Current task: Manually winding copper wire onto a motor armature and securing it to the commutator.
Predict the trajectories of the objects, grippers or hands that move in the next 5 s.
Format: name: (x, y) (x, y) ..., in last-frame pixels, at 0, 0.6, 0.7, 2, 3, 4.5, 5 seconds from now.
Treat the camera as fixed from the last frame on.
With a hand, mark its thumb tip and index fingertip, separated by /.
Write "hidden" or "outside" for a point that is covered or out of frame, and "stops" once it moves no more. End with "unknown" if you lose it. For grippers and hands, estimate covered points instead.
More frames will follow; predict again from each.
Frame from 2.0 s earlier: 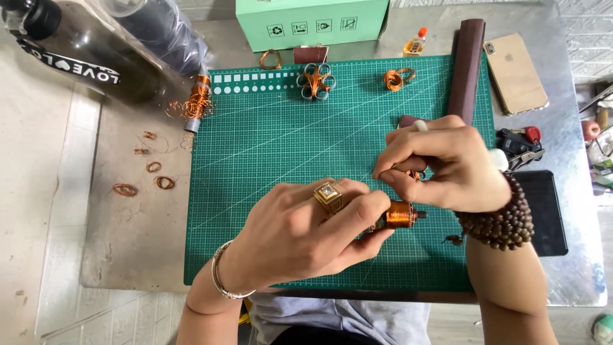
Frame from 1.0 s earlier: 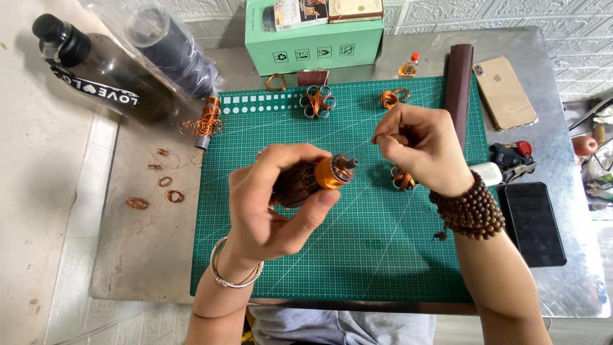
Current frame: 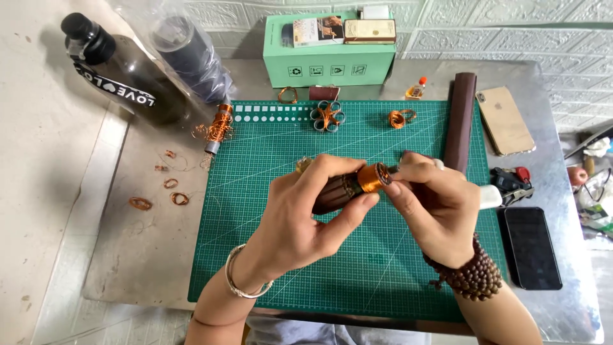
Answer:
motor armature with copper winding: (347, 188) (351, 168) (352, 168) (368, 178) (370, 177) (390, 211) (395, 224)
thin copper wire strand: hidden (380, 171) (380, 170) hidden hidden hidden (394, 191)
left hand: (371, 201)/(363, 172) (349, 159)/(376, 157) (351, 157)/(377, 155) (370, 172)/(393, 169) (375, 172)/(396, 168) (393, 215)/(389, 196) (402, 228)/(395, 209)
right hand: (387, 186)/(391, 187) (387, 172)/(385, 173) (389, 173)/(387, 170) (393, 178)/(407, 160) (396, 173)/(411, 160) (407, 186)/(406, 180) (401, 181)/(401, 190)

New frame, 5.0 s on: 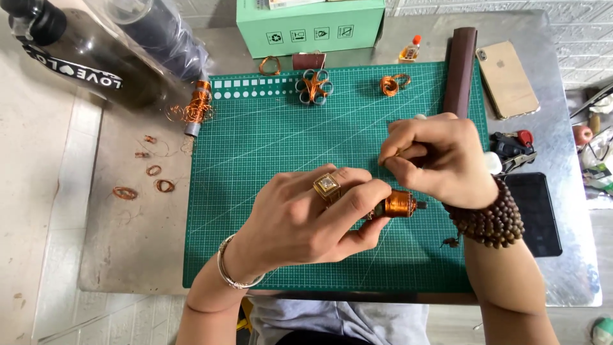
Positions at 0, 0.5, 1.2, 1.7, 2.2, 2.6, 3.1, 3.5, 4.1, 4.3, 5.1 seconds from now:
motor armature with copper winding: (379, 206) (380, 226) (369, 215) (293, 158) (314, 149) (337, 163) (339, 148) (342, 150) (346, 143) (347, 143) (357, 154)
thin copper wire strand: (381, 168) (387, 155) (361, 145) (365, 116) hidden hidden hidden hidden hidden hidden hidden
left hand: (387, 210)/(378, 190) (375, 221)/(366, 212) (372, 218)/(370, 198) (317, 164)/(301, 128) (331, 154)/(323, 123) (358, 175)/(354, 141) (348, 151)/(355, 142) (343, 139)/(353, 141) (356, 150)/(347, 155) (357, 150)/(346, 156) (361, 150)/(355, 158)
right hand: (388, 156)/(388, 167) (392, 139)/(391, 143) (365, 137)/(365, 144) (373, 114)/(372, 116) (384, 117)/(383, 66) (376, 148)/(364, 126) (374, 152)/(374, 141) (370, 145)/(372, 142) (374, 139)/(397, 114) (372, 143)/(396, 115) (375, 149)/(379, 120)

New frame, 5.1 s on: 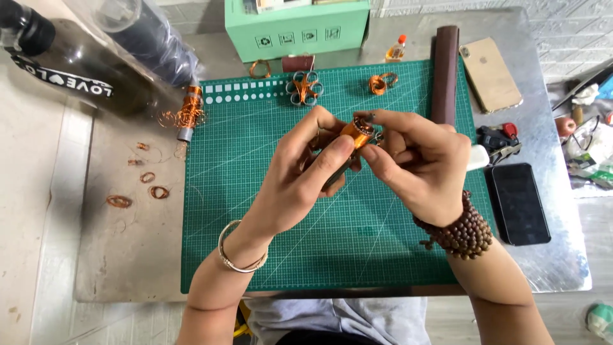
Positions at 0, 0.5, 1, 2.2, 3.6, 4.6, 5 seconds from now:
motor armature with copper winding: (346, 149) (349, 148) (352, 148) (353, 153) (337, 143) (349, 166) (352, 164)
left hand: (349, 144)/(344, 153) (356, 149)/(342, 157) (357, 150)/(348, 158) (360, 154)/(347, 164) (339, 132)/(357, 135) (353, 149)/(367, 163) (355, 149)/(374, 151)
right hand: (364, 144)/(366, 116) (365, 146)/(366, 119) (367, 148)/(369, 120) (370, 155)/(373, 125) (362, 150)/(374, 125) (372, 152)/(370, 133) (375, 146)/(373, 132)

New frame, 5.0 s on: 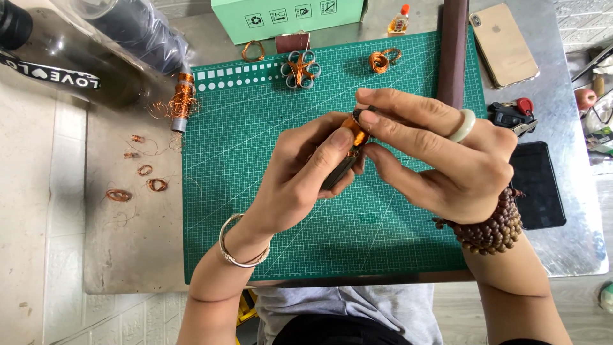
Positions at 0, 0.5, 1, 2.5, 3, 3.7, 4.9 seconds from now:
motor armature with copper winding: (345, 153) (345, 147) (347, 144) (327, 120) (347, 151) (367, 169) (353, 163)
left hand: (347, 137)/(369, 138) (351, 138)/(371, 137) (353, 138)/(366, 146) (347, 134)/(360, 109) (362, 153)/(359, 133) (377, 171)/(366, 152) (366, 167)/(358, 144)
right hand: (369, 132)/(366, 118) (364, 136)/(367, 120) (361, 132)/(368, 118) (365, 138)/(361, 133) (376, 140)/(374, 134) (367, 126)/(373, 129) (586, 153)/(495, 157)

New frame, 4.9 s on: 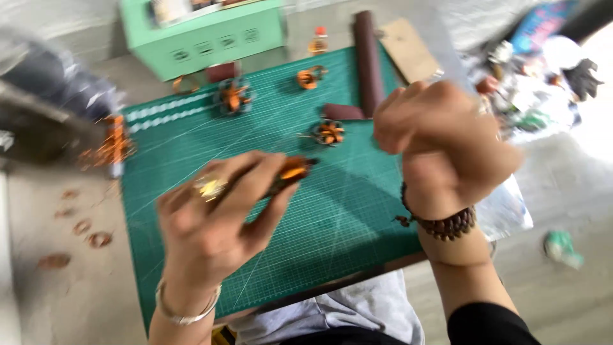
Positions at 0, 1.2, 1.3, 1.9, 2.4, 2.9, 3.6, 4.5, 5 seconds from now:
motor armature with copper winding: (280, 178) (280, 179) (280, 179) (291, 183) (251, 172) (243, 145) (290, 185) (260, 189) (214, 191)
left hand: (292, 180)/(281, 160) (284, 177)/(295, 167) (282, 175)/(294, 167) (299, 185)/(289, 171) (280, 181)/(256, 147) (260, 160)/(241, 117) (296, 192)/(284, 165) (282, 208)/(256, 164) (244, 206)/(206, 162)
right hand: (433, 140)/(392, 152) (302, 182)/(293, 158) (302, 182)/(293, 161) (308, 134)/(278, 124) (290, 158)/(297, 158) (287, 163)/(280, 157) (299, 147)/(295, 150) (278, 147)/(285, 154) (278, 135)/(280, 140)

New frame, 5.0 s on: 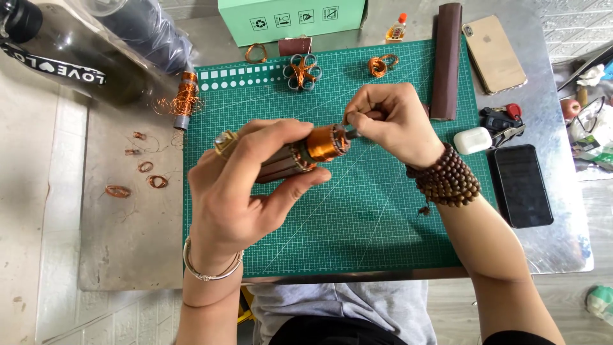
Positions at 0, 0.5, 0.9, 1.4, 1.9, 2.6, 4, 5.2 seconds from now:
motor armature with copper winding: (300, 154) (248, 148) (226, 140) (299, 150) (309, 175) (241, 190) (250, 165) (348, 225)
thin copper wire strand: (346, 125) (332, 108) (337, 112) (344, 119) (353, 128) (354, 138) (332, 137) hidden
metal ring cluster wound with copper wire: (387, 126) (387, 126) (387, 126) (387, 126) (387, 126) (387, 126) (436, 204) (431, 205)
left hand: (325, 175)/(299, 125) (269, 161)/(237, 121) (247, 146)/(227, 109) (322, 160)/(311, 128) (331, 183)/(316, 150) (264, 199)/(229, 159) (268, 168)/(255, 143) (358, 234)/(351, 212)
right hand: (347, 118)/(348, 123) (354, 98)/(357, 106) (365, 124)/(357, 55) (338, 144)/(350, 138) (361, 131)/(358, 133) (419, 147)/(419, 153) (452, 200)/(461, 175) (375, 210)/(373, 217)

